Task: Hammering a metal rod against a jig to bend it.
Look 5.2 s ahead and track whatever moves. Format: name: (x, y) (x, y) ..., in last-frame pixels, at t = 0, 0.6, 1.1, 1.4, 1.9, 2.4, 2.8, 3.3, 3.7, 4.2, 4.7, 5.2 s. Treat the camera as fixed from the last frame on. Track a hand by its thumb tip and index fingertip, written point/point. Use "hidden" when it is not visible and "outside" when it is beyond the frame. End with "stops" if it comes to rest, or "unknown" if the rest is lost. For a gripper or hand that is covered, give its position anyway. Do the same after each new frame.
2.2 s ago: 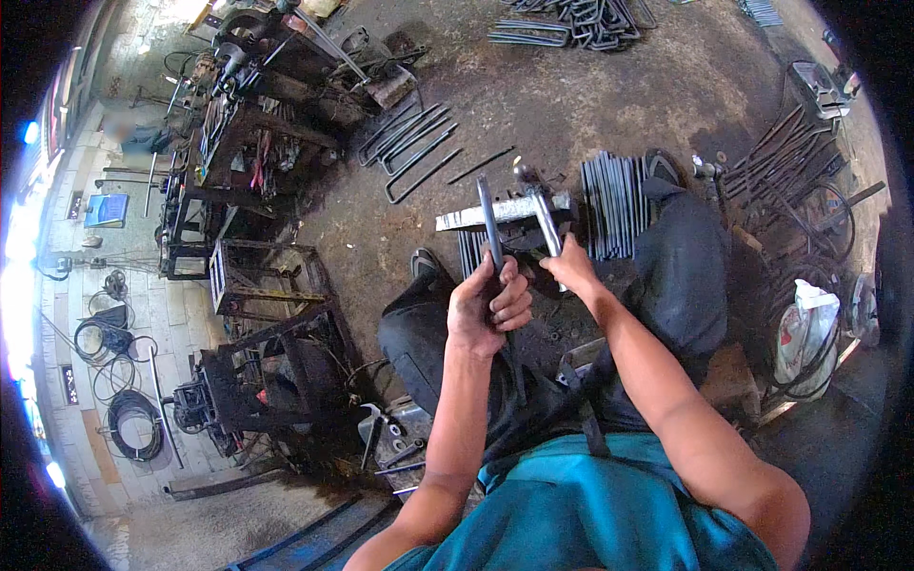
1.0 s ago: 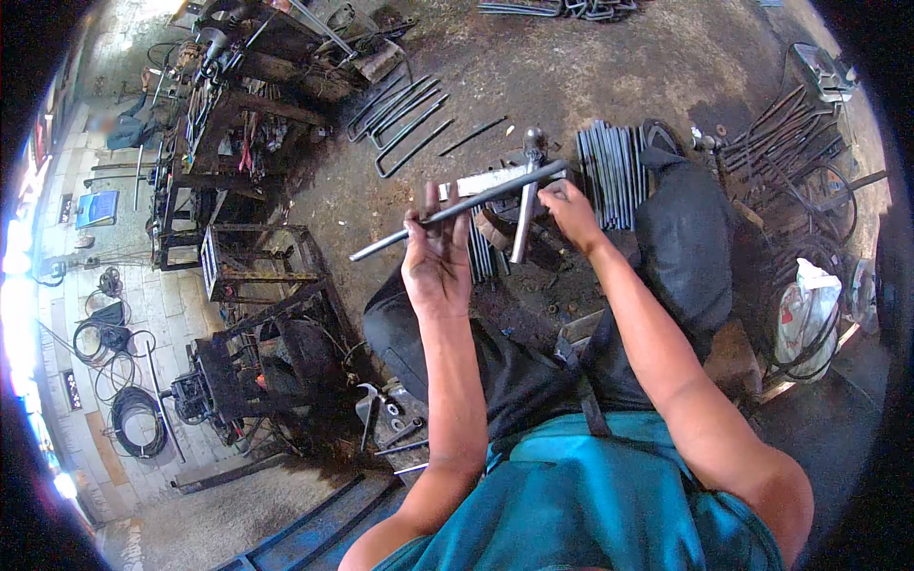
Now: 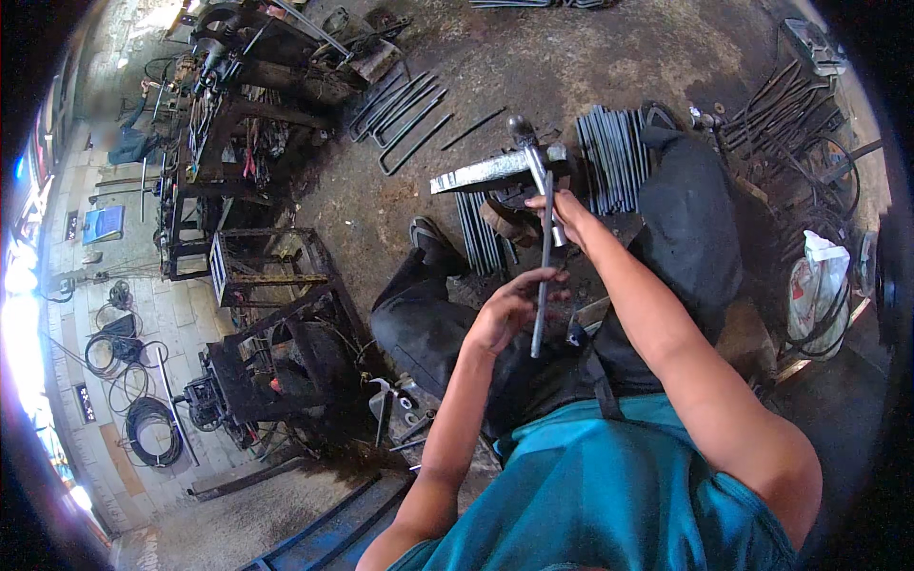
straight gray steel rod: (544, 266) (506, 238) (499, 223) (500, 226) (473, 218) (515, 233) (529, 230) (518, 223) (506, 218) stops
left hand: (532, 302)/(551, 265) (507, 285)/(497, 296) (495, 269)/(485, 286) (492, 255)/(485, 265) (477, 234)/(468, 242) (499, 252)/(489, 268) (513, 244)/(512, 252) (506, 243)/(490, 240) (483, 238)/(473, 233) (482, 236)/(475, 230) stops
right hand: (529, 201)/(545, 205) (528, 202)/(539, 206) (531, 202)/(541, 202) (534, 205)/(546, 208) (564, 220)/(576, 186) (586, 100)/(529, 124) (580, 94)/(516, 114) (587, 92)/(525, 103) (580, 94)/(519, 111) (572, 96)/(511, 120) unknown

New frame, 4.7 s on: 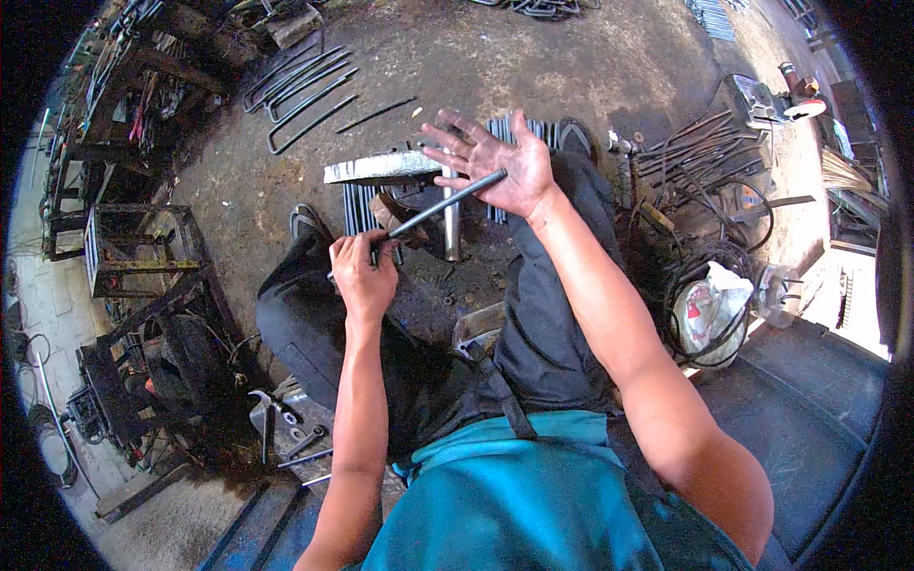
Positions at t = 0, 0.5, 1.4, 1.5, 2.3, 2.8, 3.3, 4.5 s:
straight gray steel rod: (416, 220) (416, 219) (418, 235) (415, 235) (413, 225) (426, 231) (441, 242) (438, 239)
left hand: (386, 242)/(380, 237) (386, 242)/(383, 234) (396, 254)/(389, 247) (396, 253)/(387, 247) (387, 242)/(394, 263) (402, 244)/(409, 269) (413, 254)/(418, 291) (412, 251)/(416, 288)

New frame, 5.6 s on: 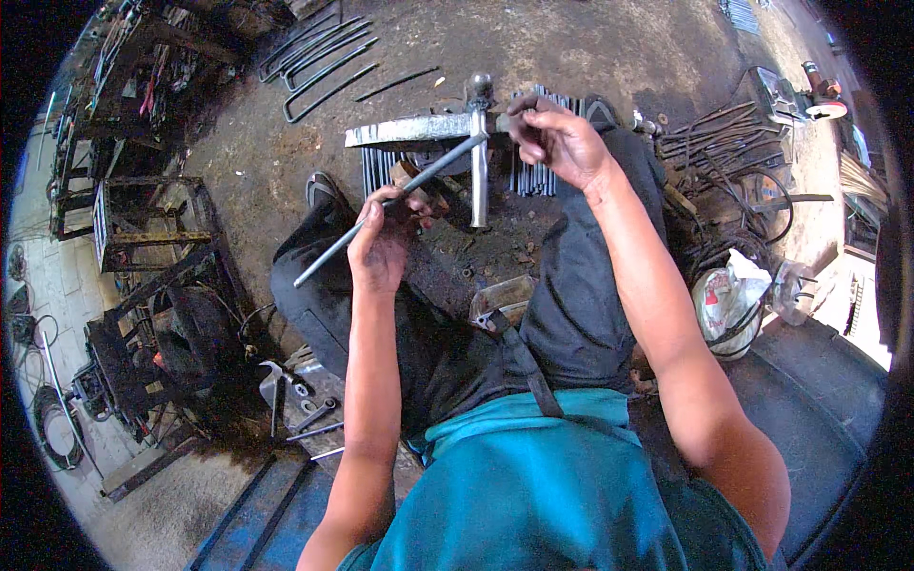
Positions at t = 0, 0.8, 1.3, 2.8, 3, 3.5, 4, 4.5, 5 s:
straight gray steel rod: (390, 201) (388, 206) (338, 187) (400, 187) (415, 188) (403, 199) (384, 217) (380, 219) (328, 200)
left hand: (377, 210)/(394, 191) (332, 252)/(366, 196) (228, 220)/(312, 189) (289, 202)/(361, 206) (314, 201)/(373, 237) (305, 228)/(371, 221) (322, 257)/(358, 226) (326, 245)/(353, 216) (338, 184)/(349, 165)
right hand: (537, 118)/(513, 115) (550, 165)/(524, 134) (535, 224)/(537, 174) (576, 187)/(578, 134) (606, 166)/(601, 121) (665, 122)/(608, 108) (607, 131)/(630, 92) (617, 137)/(625, 95) (504, 134)/(500, 129)

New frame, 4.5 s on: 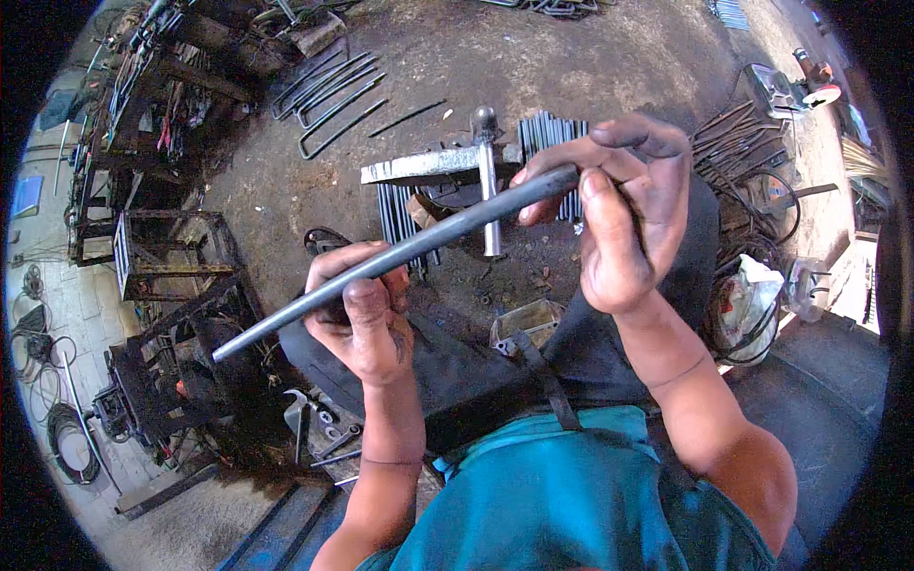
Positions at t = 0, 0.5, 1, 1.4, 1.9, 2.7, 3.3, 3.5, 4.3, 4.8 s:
straight gray steel rod: (397, 256) (350, 240) (376, 212) (325, 203) (358, 234) (415, 284) (428, 293) (428, 291) (382, 239) hidden
left hand: (351, 280)/(373, 253) (357, 224)/(366, 206) (369, 206)/(380, 189) (338, 198)/(335, 186) (338, 192)/(344, 184) (405, 247)/(399, 252) (437, 298)/(431, 307) (438, 298)/(430, 305) (369, 214)/(370, 212) (439, 122)/(433, 108)
right hand: (600, 168)/(605, 128) (504, 171)/(501, 165) (433, 277)/(439, 293) (447, 272)/(455, 266) (478, 182)/(484, 182) (456, 215)/(461, 216) (416, 232)/(417, 225) (417, 243)/(419, 237) (443, 192)/(440, 187) (566, 145)/(564, 148)

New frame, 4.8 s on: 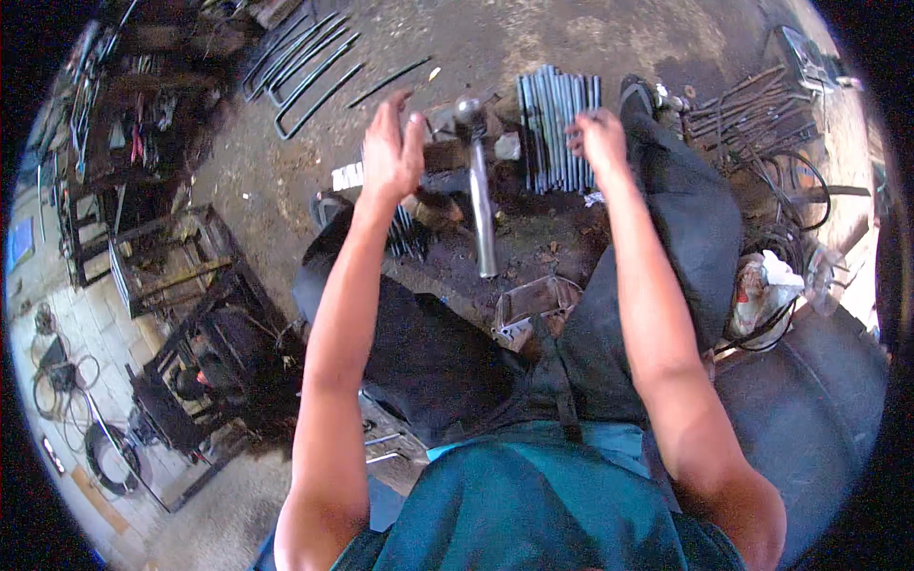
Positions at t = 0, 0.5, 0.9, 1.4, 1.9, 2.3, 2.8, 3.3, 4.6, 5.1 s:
straight gray steel rod: hidden hidden hidden hidden (538, 120) (550, 117) (634, 137) (543, 262) (546, 381) (562, 395)
left hand: (410, 115)/(403, 95) (457, 128)/(460, 103) (452, 134)/(449, 106) (460, 131)/(449, 106) (457, 142)/(444, 118) (432, 144)/(429, 123) (427, 226)/(422, 187) (477, 318)/(480, 316) (445, 408)/(447, 383) (456, 425)/(472, 375)
right hand: (574, 120)/(572, 122) (552, 174)/(566, 173) (548, 180)/(568, 173) (550, 181)/(565, 171) (555, 170)/(569, 172) (561, 128)/(553, 132) (641, 33)/(644, 52) unknown

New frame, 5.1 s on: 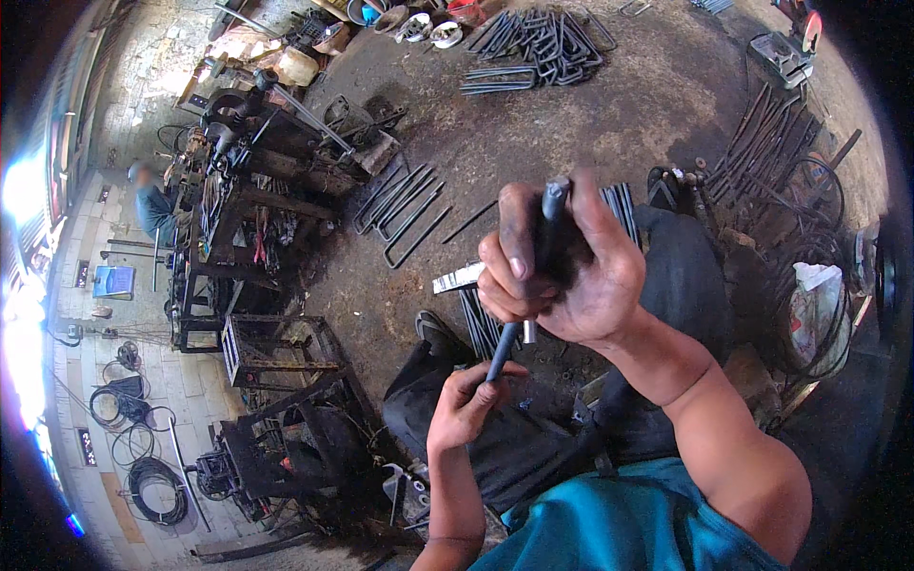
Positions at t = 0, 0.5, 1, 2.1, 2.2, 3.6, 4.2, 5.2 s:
straight gray steel rod: (524, 293) (516, 304) (505, 300) (508, 307) (508, 308) (430, 324) (404, 297) (417, 305)
left hand: (498, 384)/(518, 371) (490, 385)/(497, 373) (480, 375)/(477, 365) (458, 383)/(478, 392) (458, 383)/(478, 394) (331, 385)/(350, 356) (270, 374)/(290, 335) (299, 394)/(282, 367)
right hand: (601, 162)/(534, 261) (601, 190)/(529, 280) (595, 186)/(514, 278) (571, 200)/(513, 264) (572, 199)/(513, 262) (514, 229)/(518, 250) (553, 202)/(538, 216) (550, 190)/(543, 213)

